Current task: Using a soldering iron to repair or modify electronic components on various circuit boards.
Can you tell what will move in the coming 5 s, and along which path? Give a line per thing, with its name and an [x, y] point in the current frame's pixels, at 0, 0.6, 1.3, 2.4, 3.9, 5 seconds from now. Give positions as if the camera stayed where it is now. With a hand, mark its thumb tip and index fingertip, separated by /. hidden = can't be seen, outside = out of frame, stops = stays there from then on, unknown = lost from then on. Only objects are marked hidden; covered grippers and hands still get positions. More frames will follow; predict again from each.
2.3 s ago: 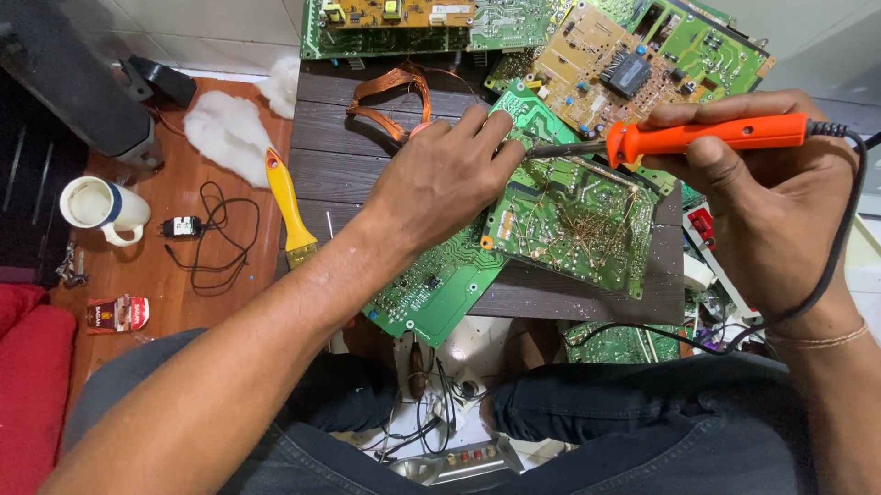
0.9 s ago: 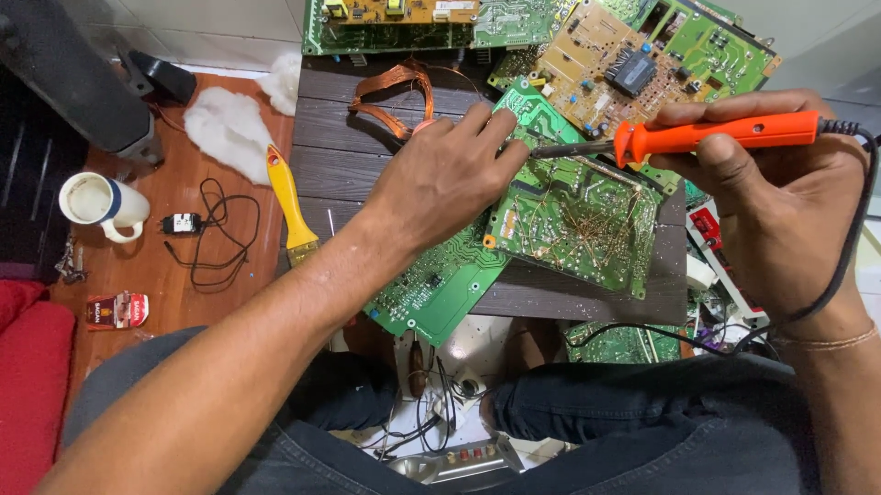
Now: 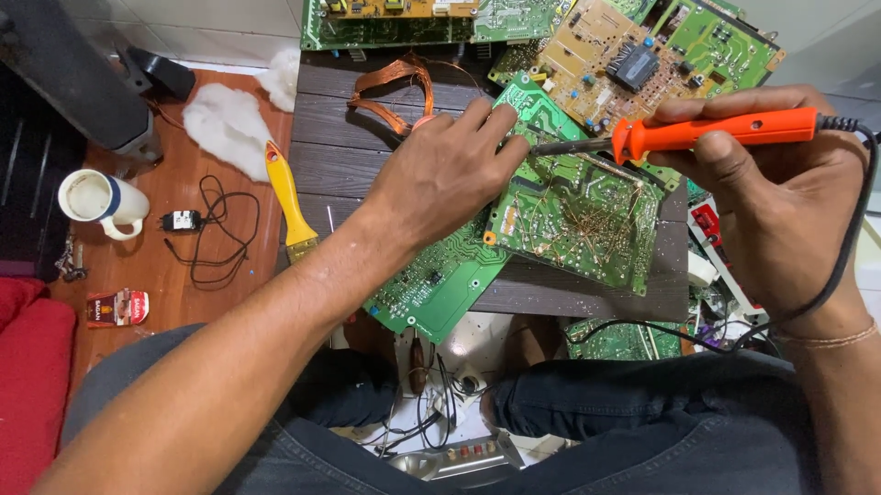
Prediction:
orange soldering iron: [672, 136] [674, 133] [675, 133] [709, 118] [810, 93] [785, 93]
left hand: [487, 150]/[501, 144] [489, 151]/[500, 146] [487, 148]/[499, 144] [485, 150]/[497, 144] [463, 143]/[484, 141] [449, 110]/[439, 64]
right hand: [704, 134]/[703, 114] [706, 134]/[709, 114] [707, 131]/[707, 113] [746, 118]/[753, 90] outside [861, 109]/[849, 64]

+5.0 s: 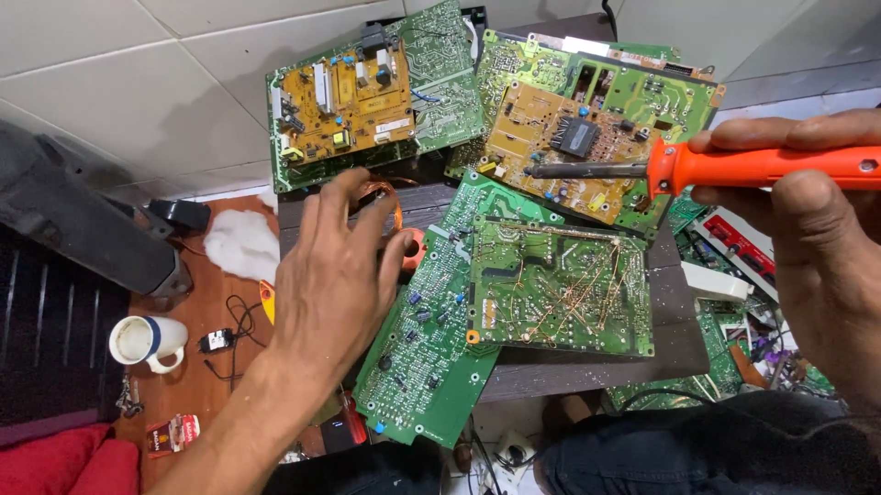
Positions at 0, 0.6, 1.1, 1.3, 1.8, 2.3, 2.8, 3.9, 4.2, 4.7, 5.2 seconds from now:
orange soldering iron: [716, 168] [727, 177] [701, 210] [683, 212] [722, 212] [715, 186] [683, 164] [662, 187] [645, 192] stops
left hand: [408, 233]/[388, 200] [412, 213]/[408, 165] [447, 229]/[449, 231] [457, 232]/[446, 238] [432, 213]/[424, 175] [397, 228]/[390, 218] [374, 238]/[380, 233] [446, 251]/[438, 245] [458, 253]/[456, 246] [467, 251]/[470, 231] [468, 234]/[460, 228]
right hand: [792, 181]/[773, 129] [815, 188]/[801, 140] [745, 212]/[735, 176] [718, 214]/[716, 180] [779, 217]/[759, 171] [781, 183]/[775, 148] [764, 142]/[733, 139] [725, 169]/[697, 160] [702, 174]/[679, 165] [692, 172]/[670, 158] [694, 175]/[672, 161]

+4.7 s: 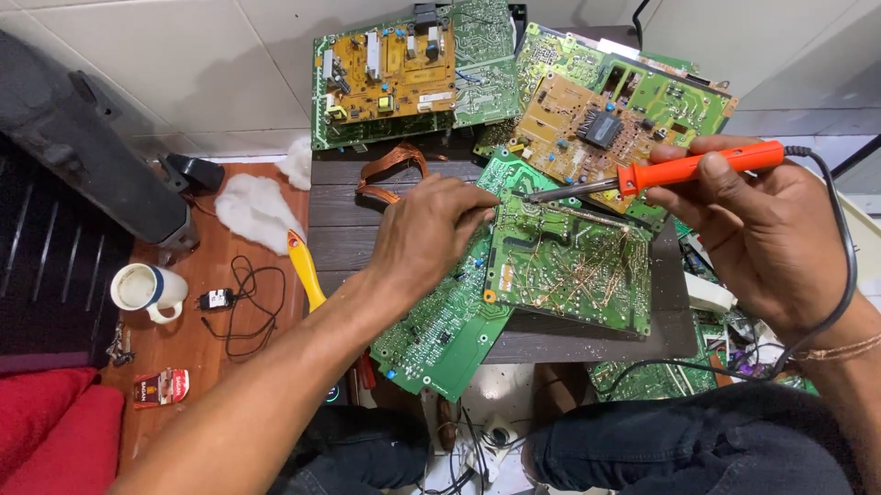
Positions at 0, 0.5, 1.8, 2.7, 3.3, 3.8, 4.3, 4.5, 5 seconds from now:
orange soldering iron: [658, 175] [659, 176] [641, 172] [636, 173] [634, 174] [633, 174] [635, 173] [642, 169] [649, 163]
left hand: [491, 222]/[496, 204] [494, 206]/[488, 200] [483, 210]/[491, 199] [481, 211]/[495, 202] [484, 213]/[492, 202] [484, 214]/[490, 213] [496, 209]/[490, 202] [485, 218]/[477, 217] [477, 221]/[484, 229]
right hand: [708, 161]/[688, 151] [709, 163]/[690, 153] [690, 155]/[672, 151] [682, 157]/[666, 149] [679, 158]/[663, 150] [676, 160]/[662, 151] [681, 157]/[665, 148] [689, 154]/[672, 148] [699, 147]/[684, 142]

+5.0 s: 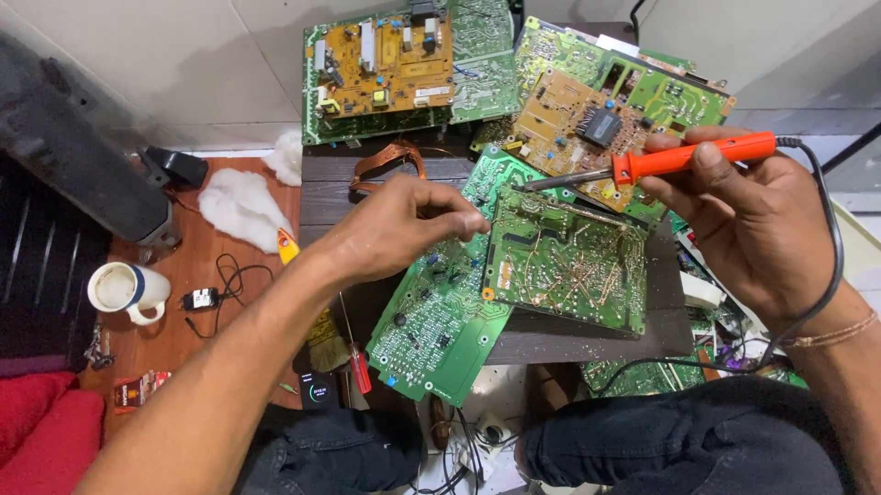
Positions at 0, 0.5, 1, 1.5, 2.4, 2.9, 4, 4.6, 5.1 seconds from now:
orange soldering iron: [652, 164] [660, 162] [676, 160] [673, 160] [673, 162] [678, 159] [680, 163] [691, 169] [704, 178]
long green circuit board: [461, 275] [461, 275] [461, 275] [461, 275] [461, 275] [461, 275] [476, 281] [481, 281] [488, 280]
left hand: [480, 222]/[486, 230] [481, 189]/[499, 182] [471, 196]/[493, 198] [467, 223]/[486, 203] [468, 219]/[476, 206] [477, 233]/[457, 230] [485, 281]/[477, 270] [499, 244]/[488, 239] [469, 233]/[492, 232]
right hand: [704, 149]/[687, 143] [716, 150]/[698, 140] [732, 150]/[708, 140] [729, 151]/[709, 139] [726, 151]/[705, 141] [732, 153]/[720, 133] [732, 156]/[714, 141] [745, 163]/[724, 144] [757, 173]/[730, 153]

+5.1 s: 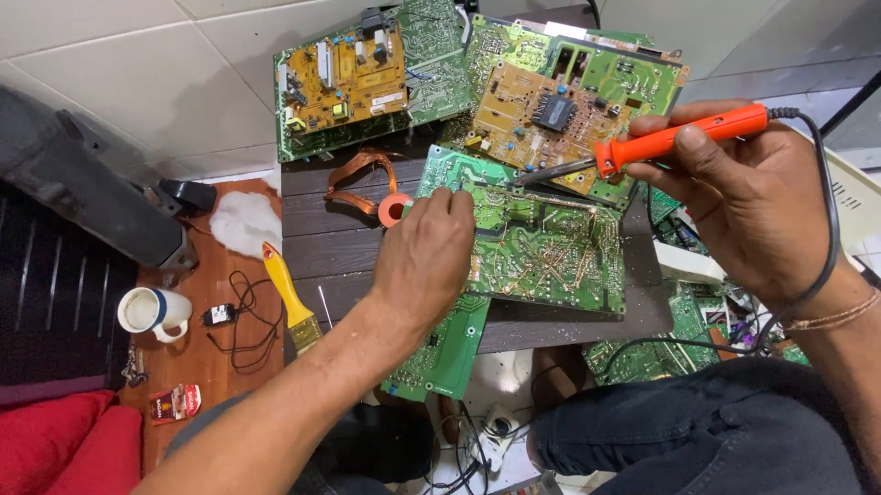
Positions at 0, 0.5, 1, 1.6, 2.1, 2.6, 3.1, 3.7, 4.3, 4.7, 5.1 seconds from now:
orange soldering iron: [640, 148] [647, 155] [665, 156] [665, 159] [646, 164] [625, 169] [621, 172] [596, 207] [586, 211] [586, 212] [581, 218]
left hand: [433, 227]/[455, 225] [462, 231]/[474, 235] [440, 244]/[460, 244] [458, 266]/[478, 245] [472, 285]/[472, 285] [470, 288]/[464, 281] [470, 288]/[464, 298] [445, 300]/[467, 291] [453, 299]/[471, 291] [443, 299]/[466, 297] [441, 302]/[465, 298]
right hand: [685, 138]/[664, 121] [690, 142]/[671, 131] [710, 143]/[688, 129] [708, 146]/[685, 129] [688, 151]/[664, 136] [664, 154]/[644, 143] [654, 155]/[635, 143] [614, 203]/[604, 185] [604, 208]/[590, 188] [600, 208]/[589, 185] [597, 212]/[585, 189]

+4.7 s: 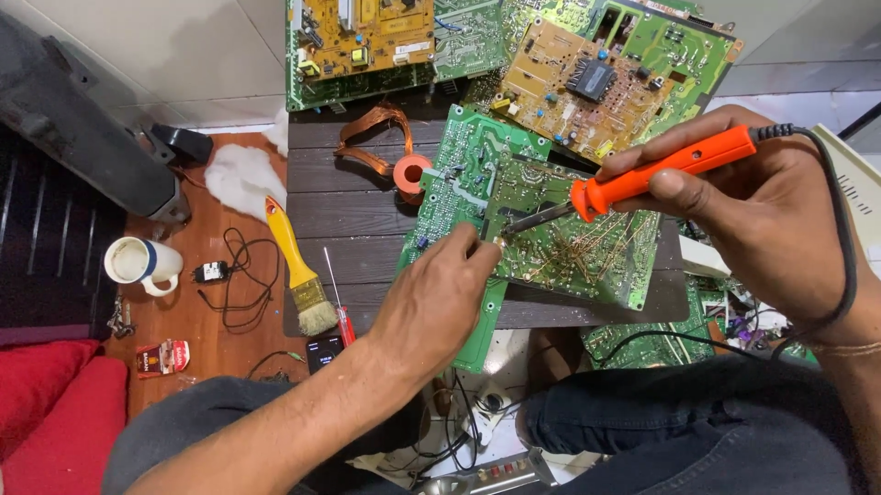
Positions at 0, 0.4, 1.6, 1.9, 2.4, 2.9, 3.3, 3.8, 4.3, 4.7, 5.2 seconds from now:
orange soldering iron: [629, 184] [625, 190] [628, 200] [625, 204] [623, 207] [621, 213] [620, 217] [631, 201] [621, 205] [632, 201] [622, 203]
right hand: [647, 180]/[634, 155] [645, 184]/[632, 159] [641, 196]/[639, 176] [633, 202]/[632, 181] [631, 207]/[636, 185] [630, 227]/[622, 195] [629, 224]/[619, 207] [647, 202]/[651, 178] [634, 214]/[631, 183] [649, 199]/[648, 174] [634, 204]/[635, 181]

